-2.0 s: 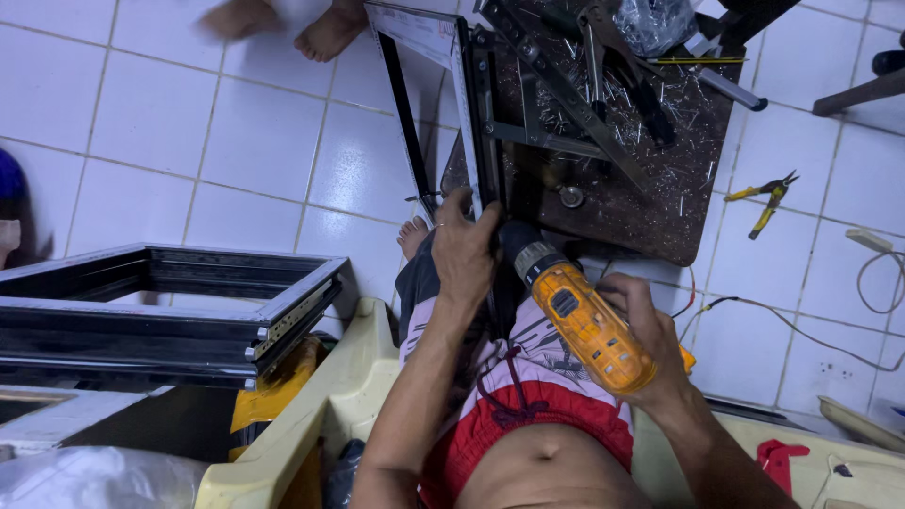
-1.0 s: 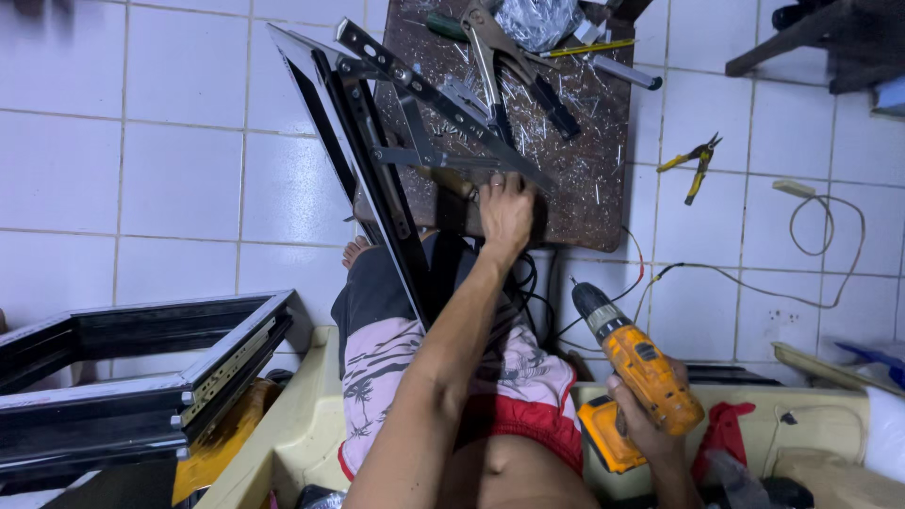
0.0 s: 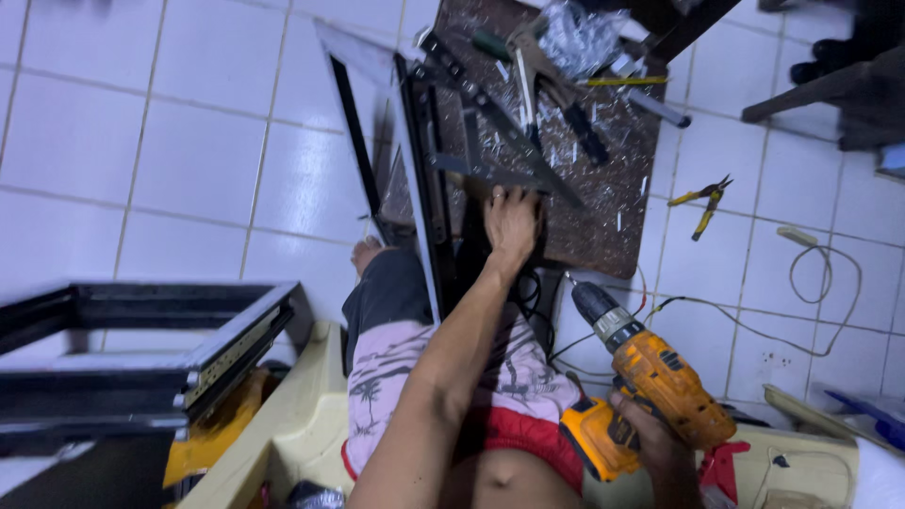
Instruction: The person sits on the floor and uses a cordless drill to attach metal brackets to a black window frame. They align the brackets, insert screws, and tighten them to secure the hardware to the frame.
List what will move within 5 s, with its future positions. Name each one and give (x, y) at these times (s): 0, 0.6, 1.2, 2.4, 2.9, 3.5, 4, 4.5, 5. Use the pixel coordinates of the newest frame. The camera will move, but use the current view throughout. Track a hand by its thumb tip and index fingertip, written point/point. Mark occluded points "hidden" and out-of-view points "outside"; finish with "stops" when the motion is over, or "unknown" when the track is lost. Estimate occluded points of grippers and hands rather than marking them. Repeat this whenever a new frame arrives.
orange cordless drill: (653, 382) (619, 373) (617, 373) (522, 340) (500, 355) (497, 350) (497, 344) (504, 350) (496, 357)
black window frame: (396, 163) (396, 163) (396, 163) (396, 163) (393, 176) (391, 181) stops
metal friction hinge bracket: (488, 124) (488, 124) (488, 124) (488, 124) (477, 126) (470, 127) (462, 123) (461, 135) (454, 141)
small screw: hidden (493, 265) (482, 267) (434, 233) hidden hidden hidden hidden hidden
left hand: (541, 211)/(535, 200) (481, 261)/(489, 259) (473, 263)/(479, 261) (442, 269)/(455, 264) (428, 191)/(398, 159) (423, 195)/(388, 168) (420, 194)/(384, 167) (421, 196)/(387, 170) (420, 206)/(394, 193)
right hand: (615, 400)/(621, 378) (588, 391)/(612, 366) (589, 396)/(593, 372) (514, 364)/(531, 323) (492, 369)/(508, 331) (496, 365)/(513, 327) (490, 358)/(514, 324) (499, 354)/(512, 314) (493, 381)/(508, 329)

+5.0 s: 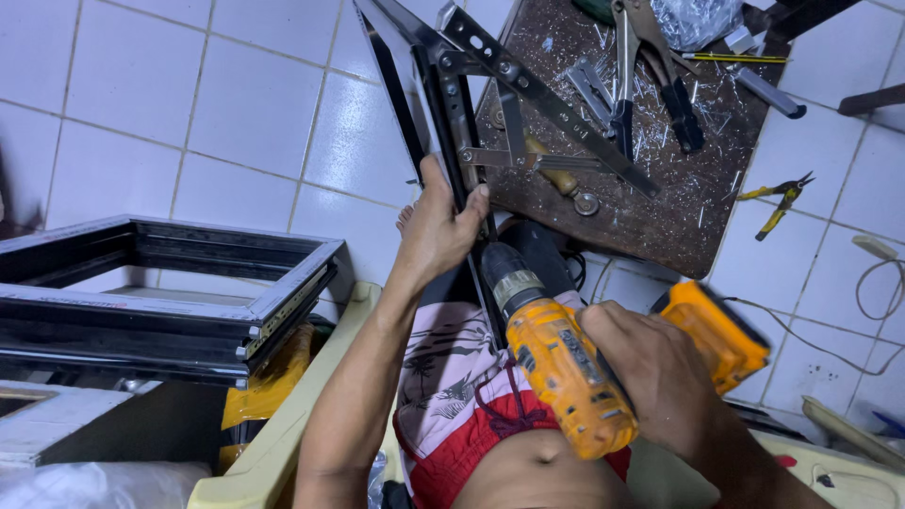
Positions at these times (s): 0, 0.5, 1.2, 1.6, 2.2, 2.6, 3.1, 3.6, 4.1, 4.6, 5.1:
orange cordless drill: (568, 361) (578, 356) (587, 361) (682, 324) (633, 266) (641, 247) (630, 247) (609, 262) (823, 278) (760, 231) (794, 240)
black window frame: (441, 156) (447, 158) (448, 172) (442, 190) (426, 200) (425, 203) (426, 201) (434, 218) (438, 215) (441, 221) (456, 235)
metal friction hinge bracket: (526, 113) (534, 110) (550, 120) (543, 117) (513, 93) (506, 91) (522, 85) (504, 106) (497, 152) (492, 159) (512, 177)
left hand: (485, 185)/(457, 168) (491, 186)/(461, 163) (505, 193)/(468, 166) (500, 172)/(466, 145) (488, 174)/(454, 155) (488, 178)/(451, 163) (496, 178)/(458, 165) (497, 185)/(456, 155) (445, 182)/(434, 175) (428, 184)/(428, 180) (434, 197)/(452, 194)
right hand: (564, 385)/(584, 332) (589, 382)/(598, 331) (595, 392)/(611, 345) (661, 376)/(679, 331) (592, 338)/(601, 285) (617, 291)/(637, 265) (617, 298)/(651, 251) (598, 313)/(621, 257) (766, 269)/(745, 268) (729, 226)/(764, 220) (668, 304)/(706, 280)

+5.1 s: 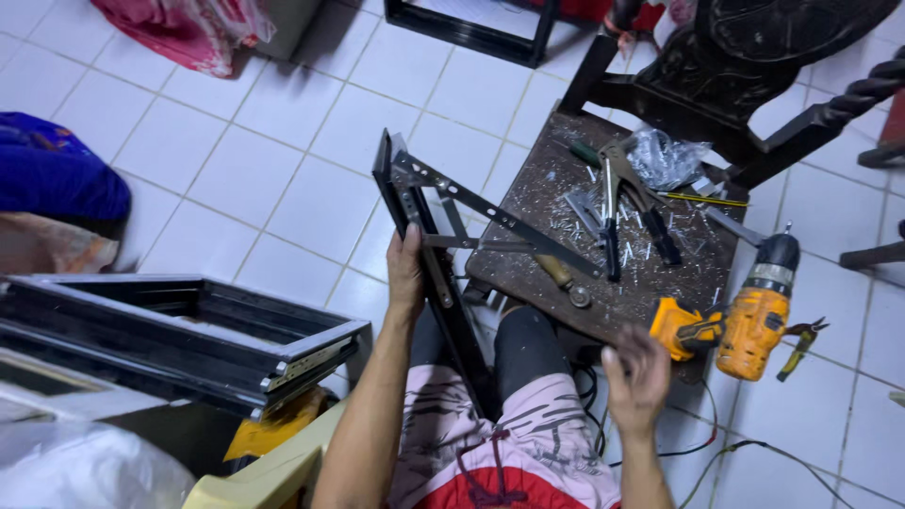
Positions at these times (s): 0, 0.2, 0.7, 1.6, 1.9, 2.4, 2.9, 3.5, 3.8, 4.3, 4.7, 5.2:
black window frame: (431, 269) (417, 291) (398, 281) outside (474, 406) outside (387, 340) (460, 262) (470, 255) (465, 272) (448, 283) (464, 290)
metal friction hinge bracket: (467, 219) (448, 220) (427, 259) hidden hidden hidden hidden hidden hidden hidden hidden hidden
left hand: (409, 224)/(427, 233) (383, 236)/(427, 243) (390, 244)/(428, 240) outside unknown
right hand: (613, 348)/(645, 328) (549, 254)/(570, 215) (431, 360)/(478, 309) (600, 257)/(620, 211) (857, 180)/outside outside (438, 361)/(456, 328) (468, 353)/(486, 320) (464, 360)/(489, 328) (485, 369)/(501, 332) (479, 422)/(496, 385) outside

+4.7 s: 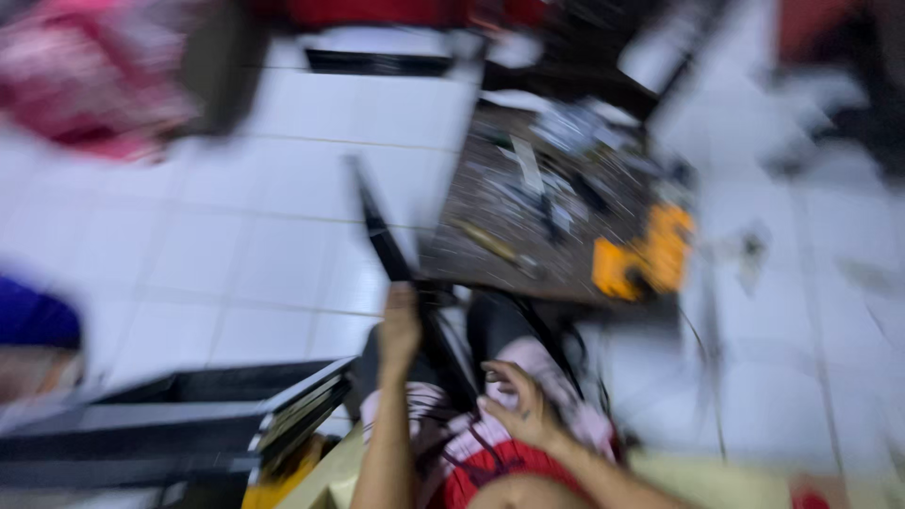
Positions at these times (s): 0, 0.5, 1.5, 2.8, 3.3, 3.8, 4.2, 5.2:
black window frame: (403, 283) (441, 287) (430, 234) (377, 304) stops
metal friction hinge bracket: hidden outside hidden (540, 279) (509, 344) (506, 405) (497, 376) (485, 386)
left hand: (409, 303)/(405, 280) (411, 244)/(414, 240) (401, 267)/(409, 267) (505, 369)/(489, 361) (479, 422)/(471, 422) (467, 463)/(462, 458) (499, 461)/(498, 444) (463, 505)/(454, 476)
right hand: (483, 402)/(487, 362) outside unknown

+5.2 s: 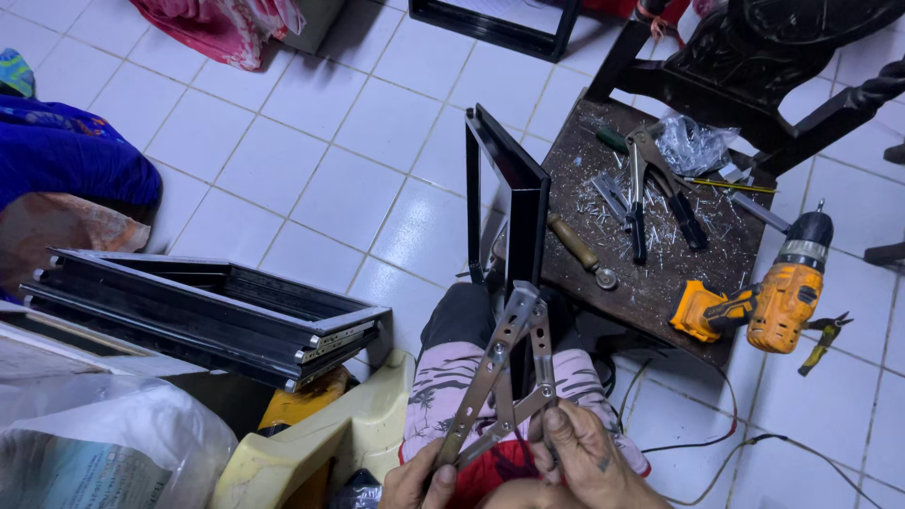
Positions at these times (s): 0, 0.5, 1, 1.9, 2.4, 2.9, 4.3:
black window frame: (509, 233) (509, 233) (534, 183) (520, 175) (519, 168) (521, 183) (504, 157)
metal friction hinge bracket: (502, 375) (501, 354) (485, 233) (479, 224) (469, 228) (469, 245) (460, 232)
left hand: (447, 471)/(444, 442) (421, 422)/(422, 406) (422, 289)/(423, 291) (420, 271)/(415, 277) (480, 305)/(466, 296) (516, 244)/(505, 227) (512, 228)/(510, 219)
right hand: (553, 416)/(533, 440) (555, 386)/(546, 410) (528, 243)/(544, 216) (515, 236)/(518, 237) (517, 234)/(517, 232) (519, 249)/(522, 244) (504, 266)/(524, 243)

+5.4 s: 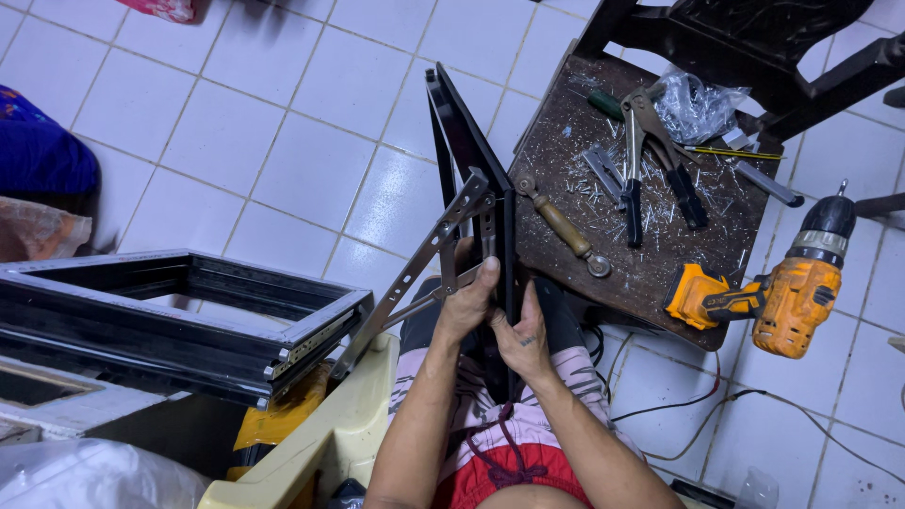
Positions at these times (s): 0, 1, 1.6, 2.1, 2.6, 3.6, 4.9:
black window frame: (481, 219) (482, 232) (479, 226) (477, 224) (470, 220) (458, 209) (447, 222)
metal friction hinge bracket: (434, 264) (432, 276) (430, 268) (431, 268) (425, 267) (411, 265) (386, 273)
left hand: (495, 261)/(493, 245) (495, 276)/(494, 256) (493, 272)/(493, 254) (490, 270)/(489, 252) (485, 268)/(489, 255) (472, 263)/(472, 253) (447, 270)/(446, 260)
right hand: (484, 305)/(506, 267) (484, 317)/(499, 284) (483, 312)/(499, 280) (480, 314)/(498, 275) (474, 314)/(492, 276) (579, 201)/(583, 192) (796, 166)/(794, 170)

